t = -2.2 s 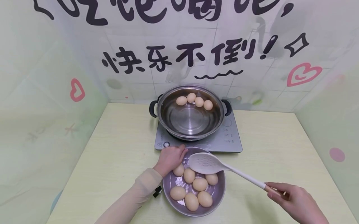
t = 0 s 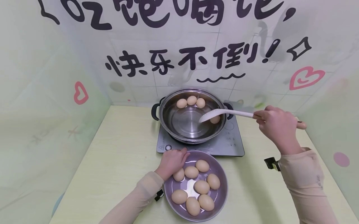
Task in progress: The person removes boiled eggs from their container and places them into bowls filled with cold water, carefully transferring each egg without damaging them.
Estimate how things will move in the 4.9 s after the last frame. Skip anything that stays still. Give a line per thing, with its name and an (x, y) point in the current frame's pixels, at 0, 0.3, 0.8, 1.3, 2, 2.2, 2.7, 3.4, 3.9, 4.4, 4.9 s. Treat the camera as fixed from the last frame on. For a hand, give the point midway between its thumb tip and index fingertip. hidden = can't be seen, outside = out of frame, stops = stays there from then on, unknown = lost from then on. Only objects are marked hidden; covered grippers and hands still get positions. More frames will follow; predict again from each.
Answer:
white slotted spoon: (237, 113) (238, 115) (237, 121) (226, 126) (215, 129) (215, 130) (216, 132) (221, 134) (226, 154) (227, 172) (226, 179)
brown egg: (215, 119) (215, 123) (210, 131) (197, 135) (190, 132) (189, 132) (187, 132) (194, 133) (197, 152) (200, 170) (197, 181)
right hand: (252, 116) (254, 119) (253, 124) (243, 130) (234, 136) (234, 137) (235, 140) (244, 146) (255, 168) (259, 188) (257, 194)

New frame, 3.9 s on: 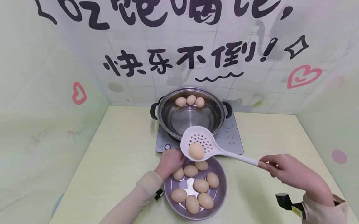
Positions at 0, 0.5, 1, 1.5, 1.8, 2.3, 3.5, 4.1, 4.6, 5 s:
white slotted spoon: (224, 152) (226, 171) (225, 177) (225, 177) (224, 173) (225, 169) (223, 101) (221, 106) (220, 113) (216, 120)
brown egg: (196, 151) (199, 169) (196, 180) (195, 188) (192, 189) stops
brown egg: (200, 102) (200, 102) (200, 102) (200, 102) (200, 102) (200, 102) (200, 102) (200, 108) (197, 116) (195, 124)
right hand: (254, 166) (258, 186) (255, 191) (253, 188) (253, 185) (256, 182) (239, 118) (236, 119) (235, 125) (234, 131)

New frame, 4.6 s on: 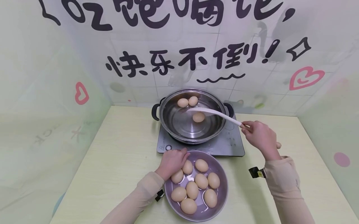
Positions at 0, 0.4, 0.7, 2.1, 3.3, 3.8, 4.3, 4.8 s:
white slotted spoon: (221, 114) (218, 122) (216, 127) (213, 133) (220, 134) (228, 148) (230, 171) (232, 181)
brown egg: (199, 117) (197, 125) (197, 133) (189, 133) (196, 130) (201, 145) (204, 170) (206, 182)
right hand: (237, 126) (235, 132) (235, 137) (232, 143) (243, 148) (256, 167) (263, 192) (264, 201)

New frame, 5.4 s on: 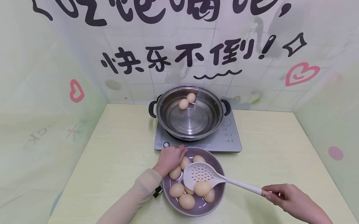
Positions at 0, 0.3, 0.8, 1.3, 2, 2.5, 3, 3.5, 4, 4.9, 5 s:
white slotted spoon: (227, 179) (226, 178) (226, 175) (224, 164) (215, 110) (209, 105) (206, 107) (202, 116) (202, 125) (204, 130) (204, 129)
brown egg: (203, 188) (198, 195) stops
brown egg: (183, 104) (183, 104) (183, 104) (183, 104) (183, 104) (183, 104) (183, 109) (180, 121) (181, 131) (184, 129) (184, 129)
right hand: (258, 195) (257, 192) (258, 189) (257, 179) (237, 132) (226, 122) (221, 122) (220, 130) (222, 138) (224, 144) (225, 144)

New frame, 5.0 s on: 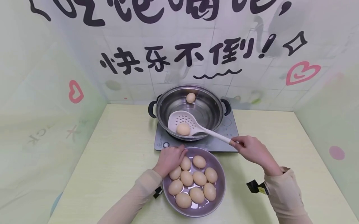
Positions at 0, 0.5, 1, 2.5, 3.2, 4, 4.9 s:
white slotted spoon: (204, 129) (204, 128) (209, 127) (226, 168) (225, 167) (226, 132) (213, 96)
brown egg: (183, 129) (181, 128) (186, 124) (200, 170) (197, 186) stops
right hand: (225, 144) (226, 142) (231, 143) (255, 186) (257, 186) (250, 156) (226, 115)

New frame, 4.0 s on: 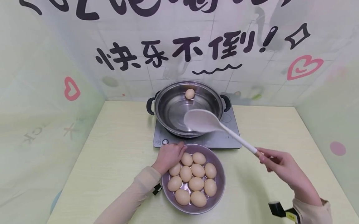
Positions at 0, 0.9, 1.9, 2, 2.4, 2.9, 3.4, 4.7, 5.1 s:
white slotted spoon: (225, 129) (212, 93) (208, 102) (207, 103) (205, 110) (207, 120) (207, 124) stops
brown egg: (190, 94) (190, 94) (186, 103) (185, 104) (185, 115) (186, 127) (187, 129) (187, 127) (187, 126)
right hand: (250, 153) (226, 111) (220, 116) (220, 116) (222, 123) (227, 131) (229, 135) (230, 139) (230, 139)

